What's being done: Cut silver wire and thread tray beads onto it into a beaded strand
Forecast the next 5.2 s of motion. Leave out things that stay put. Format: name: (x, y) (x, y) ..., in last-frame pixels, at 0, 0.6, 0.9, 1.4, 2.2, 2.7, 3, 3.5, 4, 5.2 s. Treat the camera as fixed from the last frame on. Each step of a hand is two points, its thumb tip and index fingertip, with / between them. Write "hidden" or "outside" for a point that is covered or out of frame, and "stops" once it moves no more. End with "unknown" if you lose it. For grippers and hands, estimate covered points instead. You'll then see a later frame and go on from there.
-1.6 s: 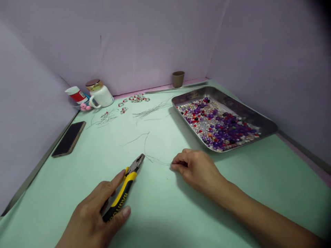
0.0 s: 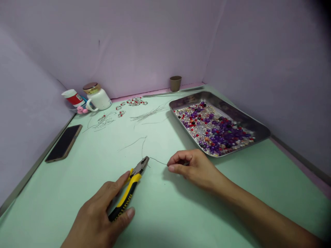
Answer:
yellow and black pliers: (129, 187) (129, 190) (137, 183) (142, 180) (136, 178) (142, 180) (145, 182) (154, 184) (125, 165) (131, 177)
short piece of silver wire: (159, 162) (164, 159) (165, 161) (166, 162) (165, 161) (165, 161) (166, 162) (168, 164) (172, 150) (167, 179)
left hand: (130, 203)/(128, 173) (129, 208)/(127, 176) (137, 200)/(136, 169) (142, 196)/(141, 166) (136, 192)/(136, 164) unknown
right hand: (169, 168)/(169, 169) (180, 165)/(178, 169) (183, 169)/(179, 173) (184, 170)/(180, 174) (184, 170)/(180, 174) (184, 170)/(180, 174) (183, 169)/(180, 173) (184, 171)/(180, 174) (171, 161)/(174, 164) (156, 188)/(162, 183)

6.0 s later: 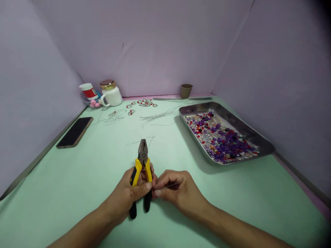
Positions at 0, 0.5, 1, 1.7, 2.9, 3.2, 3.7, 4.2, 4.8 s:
yellow and black pliers: (141, 176) (141, 175) (141, 176) (136, 166) (143, 165) (146, 171) (142, 163) (143, 166) (142, 166)
short piece of silver wire: (167, 187) (162, 182) (163, 182) (166, 158) (168, 160) (169, 161) (169, 161) (168, 159) (165, 159)
left hand: (156, 183)/(154, 174) (153, 183)/(153, 175) (150, 189)/(151, 185) (142, 178)/(147, 165) (147, 179)/(144, 156) (145, 182)/(146, 160) (142, 177)/(141, 157) (142, 178)/(143, 158) (139, 179)/(142, 158)
right hand: (154, 194)/(158, 192) (165, 182)/(165, 173) (173, 177)/(172, 178) (175, 167)/(172, 168) (180, 168)/(178, 170) (180, 169)/(178, 172) (181, 171)/(179, 174) (181, 170)/(179, 173) (176, 167)/(178, 170)

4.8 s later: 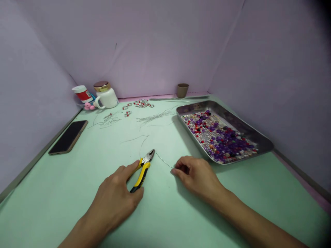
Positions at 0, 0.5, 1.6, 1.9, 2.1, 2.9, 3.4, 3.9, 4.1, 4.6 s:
yellow and black pliers: (140, 170) (148, 173) (141, 167) (146, 171) (149, 174) (143, 175) (149, 175) (149, 174) (149, 174) (158, 183)
short piece of silver wire: (164, 161) (167, 162) (166, 161) (167, 161) (168, 162) (168, 162) (170, 160) (171, 163) (171, 162) (170, 166)
left hand: (138, 184)/(140, 161) (146, 186)/(146, 161) (143, 182)/(140, 159) (145, 187)/(144, 162) (146, 190)/(147, 165) (141, 191)/(142, 167) (146, 190)/(148, 166) (142, 189)/(146, 164) (142, 188)/(147, 164) (149, 199)/(155, 170)
right hand: (175, 170)/(177, 172) (177, 167)/(178, 170) (184, 166)/(183, 168) (183, 165)/(183, 167) (183, 166)/(183, 168) (183, 166)/(183, 168) (185, 167)/(184, 170) (186, 171)/(187, 174) stops

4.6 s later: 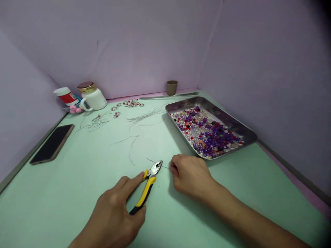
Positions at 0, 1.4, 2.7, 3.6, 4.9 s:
yellow and black pliers: (145, 185) (86, 158) (68, 168) stops
short piece of silver wire: (160, 165) (156, 156) (143, 186) (147, 169) (153, 182)
left hand: (137, 202)/(143, 171) (86, 167)/(82, 154) (140, 164)/(140, 172) (143, 169)/(147, 168) (153, 192)/(152, 194)
right hand: (176, 170)/(175, 170) (169, 164)/(171, 170) (145, 192)/(146, 193) (153, 169)/(153, 165) (153, 170)/(157, 168)

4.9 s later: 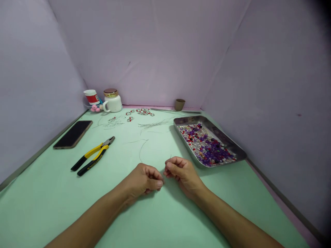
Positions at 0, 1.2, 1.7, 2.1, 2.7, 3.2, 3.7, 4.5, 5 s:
yellow and black pliers: (96, 154) hidden (111, 145) (138, 162) (138, 170) (141, 169) (137, 166) (137, 169) (138, 170)
short piece of silver wire: (164, 174) (166, 155) (161, 150) (164, 147) (163, 151) stops
right hand: (166, 164)/(167, 165) (167, 160)/(166, 165) (163, 156)/(162, 158) (168, 151)/(166, 158) (166, 154)/(163, 159) (166, 156)/(163, 160) (166, 155)/(165, 160) stops

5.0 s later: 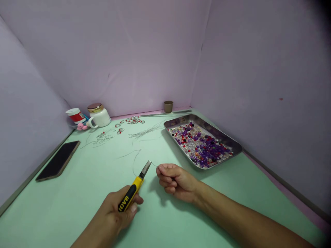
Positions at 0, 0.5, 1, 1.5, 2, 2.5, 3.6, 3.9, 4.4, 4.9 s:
yellow and black pliers: (132, 191) (131, 188) (131, 187) (132, 187) (130, 185) (128, 185) (135, 190) (137, 192) stops
short piece of silver wire: (155, 165) (154, 166) (154, 166) (154, 164) (154, 163) (153, 166) (151, 160) stops
left hand: (138, 203)/(140, 204) (135, 200)/(140, 192) (135, 199)/(140, 195) (136, 200)/(142, 193) (135, 196)/(140, 189) (134, 196)/(137, 193) (139, 202)/(144, 189) (141, 204)/(146, 198) (141, 205)/(145, 198) (141, 205)/(143, 208)

